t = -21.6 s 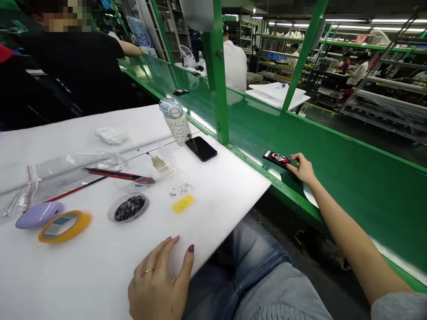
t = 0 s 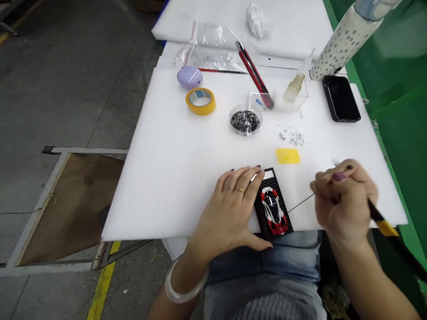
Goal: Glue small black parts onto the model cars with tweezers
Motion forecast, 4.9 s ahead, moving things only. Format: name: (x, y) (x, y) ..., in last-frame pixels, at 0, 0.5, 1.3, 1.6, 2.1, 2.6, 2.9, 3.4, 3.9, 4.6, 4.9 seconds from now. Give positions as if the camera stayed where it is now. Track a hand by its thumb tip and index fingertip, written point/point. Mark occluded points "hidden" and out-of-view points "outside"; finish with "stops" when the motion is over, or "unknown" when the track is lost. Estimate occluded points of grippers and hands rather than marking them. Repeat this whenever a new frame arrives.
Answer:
black tweezers with yellow band: (382, 222) (348, 223) (397, 132) (339, 84) (398, 109) (354, 105) (341, 116) (334, 119) (345, 119) (331, 152) (354, 156)
thin glue needle with black ball end: (316, 193) (304, 191) (359, 80) (315, 63) (311, 68) stops
left hand: (274, 251)/(263, 173) (274, 250)/(261, 173) (270, 248)/(263, 175) (271, 252)/(264, 174) (266, 249)/(265, 174) (267, 248)/(266, 174) (263, 245)/(265, 173) (266, 245)/(268, 173) (264, 246)/(265, 175) (266, 237)/(272, 174) (273, 246)/(268, 179)
right hand: (333, 161)/(340, 180) (307, 180)/(317, 191) (386, 70)/(365, 90) (324, 48)/(325, 54) (375, 65)/(351, 94) (320, 109)/(318, 127) (313, 128)/(319, 130) (308, 130)/(315, 133) (311, 127)/(318, 134) (295, 151)/(302, 158) (312, 153)/(322, 163)

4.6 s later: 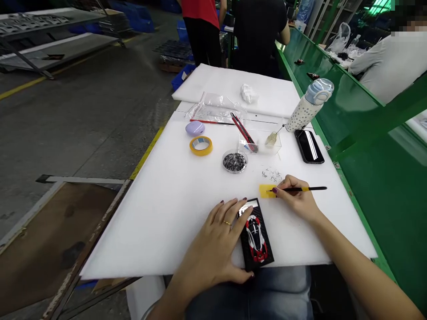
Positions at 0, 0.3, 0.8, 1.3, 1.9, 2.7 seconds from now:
black tweezers with yellow band: (298, 189) (310, 194) (304, 232) (302, 238) stops
left hand: (249, 275)/(254, 208) (254, 284)/(250, 212) (270, 283)/(251, 208) (273, 282)/(251, 209) stops
right hand: (271, 188)/(279, 193) (281, 191)/(291, 199) (278, 220)/(290, 234) (275, 225)/(287, 239) stops

